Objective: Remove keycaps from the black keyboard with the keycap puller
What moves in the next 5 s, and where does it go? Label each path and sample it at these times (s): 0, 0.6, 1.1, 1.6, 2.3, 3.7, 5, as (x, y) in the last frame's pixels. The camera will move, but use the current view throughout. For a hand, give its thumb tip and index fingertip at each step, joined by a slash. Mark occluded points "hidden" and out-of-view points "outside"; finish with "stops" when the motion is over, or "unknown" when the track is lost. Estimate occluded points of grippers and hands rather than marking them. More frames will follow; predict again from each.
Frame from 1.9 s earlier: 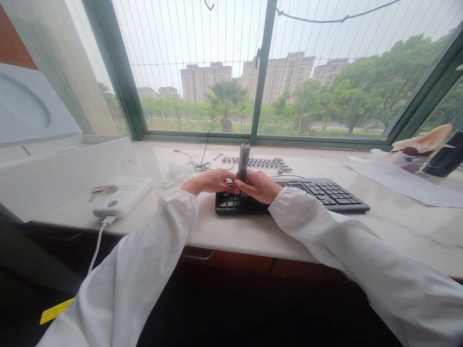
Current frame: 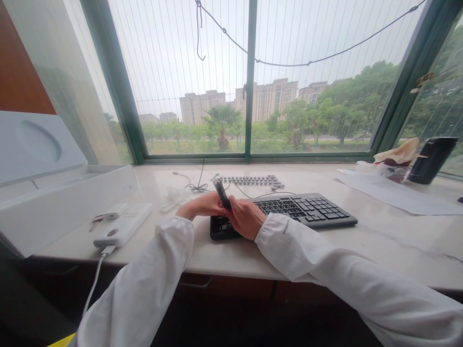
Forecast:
gray keycap puller with brush: (223, 197) (223, 199) (228, 196) (226, 197) (227, 198) (231, 190) (232, 189)

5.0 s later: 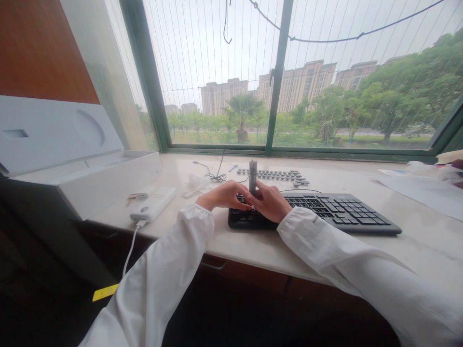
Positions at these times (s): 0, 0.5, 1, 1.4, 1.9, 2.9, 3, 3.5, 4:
left hand: (250, 209)/(251, 205) (251, 209)/(251, 205) (250, 209)/(251, 202) (250, 209)/(254, 201) (251, 209)/(242, 205) (250, 209)/(240, 205) (250, 209)/(241, 205) (251, 210)/(248, 207) unknown

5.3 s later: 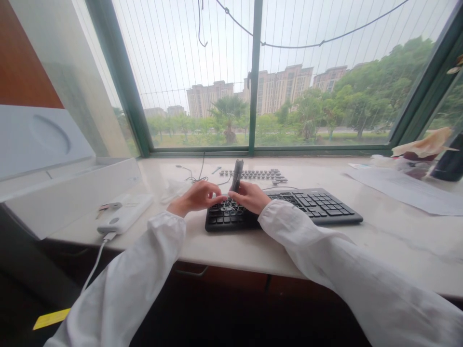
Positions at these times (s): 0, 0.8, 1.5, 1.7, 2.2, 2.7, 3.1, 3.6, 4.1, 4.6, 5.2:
gray keycap puller with brush: (236, 179) (242, 183) (242, 181) (242, 182) (239, 182) (232, 183) (230, 186) (230, 189) (239, 180) (247, 172) (260, 163)
small black keycap: hidden hidden hidden hidden hidden hidden hidden hidden (229, 206) (226, 192) (219, 185)
left hand: (225, 199)/(217, 202) (225, 195)/(217, 202) (227, 207)/(224, 203) (227, 212)/(226, 205) (229, 211)/(228, 209) (229, 211)/(228, 208) (228, 213)/(230, 206) (227, 212)/(226, 208) (228, 207)/(229, 205) (227, 195)/(228, 190) (222, 187)/(219, 183)
right hand: (229, 194)/(231, 195) (232, 201)/(233, 195) (230, 194)/(237, 198) (230, 194)/(236, 199) (229, 195)/(235, 202) (223, 196)/(226, 195) (224, 197)/(223, 193) (224, 198)/(227, 196) (229, 190)/(233, 191) (240, 183)/(243, 187) (262, 171)/(265, 171)

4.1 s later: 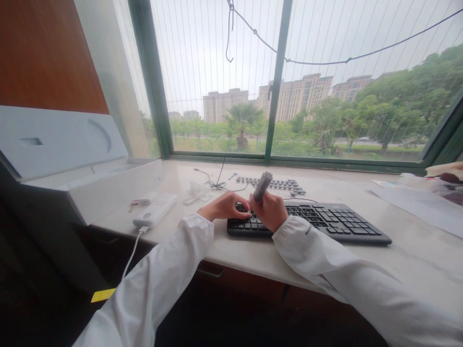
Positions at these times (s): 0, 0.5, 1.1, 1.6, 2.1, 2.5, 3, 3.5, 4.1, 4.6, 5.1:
gray keycap puller with brush: (261, 189) (268, 182) (282, 174) (282, 175) (277, 176) (277, 176) (278, 175) (278, 175) (274, 181) (260, 191) (260, 191)
small black keycap: (250, 213) (247, 199) (240, 191) (249, 178) (249, 185) (250, 184) hidden hidden hidden hidden hidden
left hand: (249, 214)/(249, 212) (249, 202)/(249, 198) (243, 194)/(240, 190) (251, 180)/(249, 179) (251, 185)/(250, 183) (252, 185)/(250, 183) (255, 184)/(253, 183) (259, 176)/(254, 177) (241, 209)/(241, 208) (238, 217)/(245, 215) (239, 218)/(245, 216)
right hand: (252, 198)/(255, 199) (261, 192)/(263, 196) (284, 182)/(286, 183) (285, 184)/(286, 185) (282, 186)/(283, 186) (282, 186)/(283, 186) (281, 186)/(283, 186) (281, 185)/(283, 186) (264, 188)/(267, 191) (249, 201)/(254, 209) (249, 202)/(254, 208)

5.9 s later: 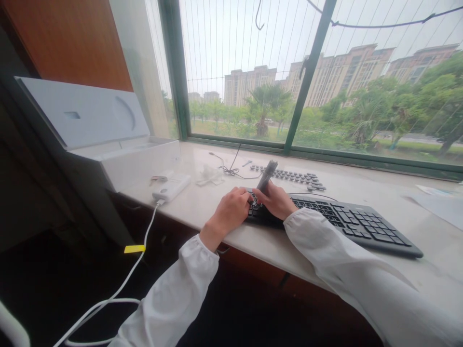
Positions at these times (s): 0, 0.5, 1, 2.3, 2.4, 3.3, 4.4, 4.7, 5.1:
gray keycap puller with brush: (265, 179) (262, 179) (269, 179) (265, 182) (264, 181) (256, 180) (245, 180) stops
left hand: (246, 202)/(253, 202) (249, 200)/(255, 201) (250, 200)/(256, 201) (250, 201)/(253, 202) (250, 201)/(253, 202) (249, 201)/(252, 200) (249, 193)/(250, 188) (250, 193)/(250, 188) (254, 198)/(252, 193)
right hand: (254, 191)/(257, 192) (253, 192)/(256, 194) (255, 192)/(260, 197) (256, 204)/(256, 201) stops

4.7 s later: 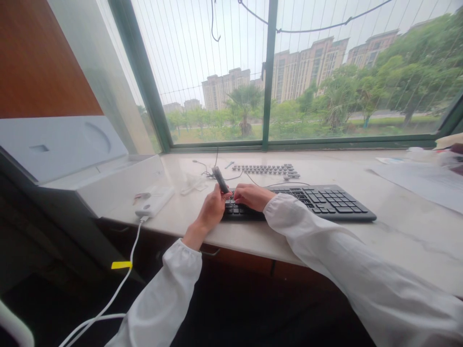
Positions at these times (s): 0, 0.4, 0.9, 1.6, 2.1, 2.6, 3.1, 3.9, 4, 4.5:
gray keycap puller with brush: (221, 183) (221, 185) (222, 185) (225, 182) (213, 186) stops
left hand: (228, 193)/(229, 189) (233, 198)/(231, 193) (234, 201)/(232, 195) (234, 201)/(234, 195) (230, 195)/(227, 193) (229, 194)/(226, 193) stops

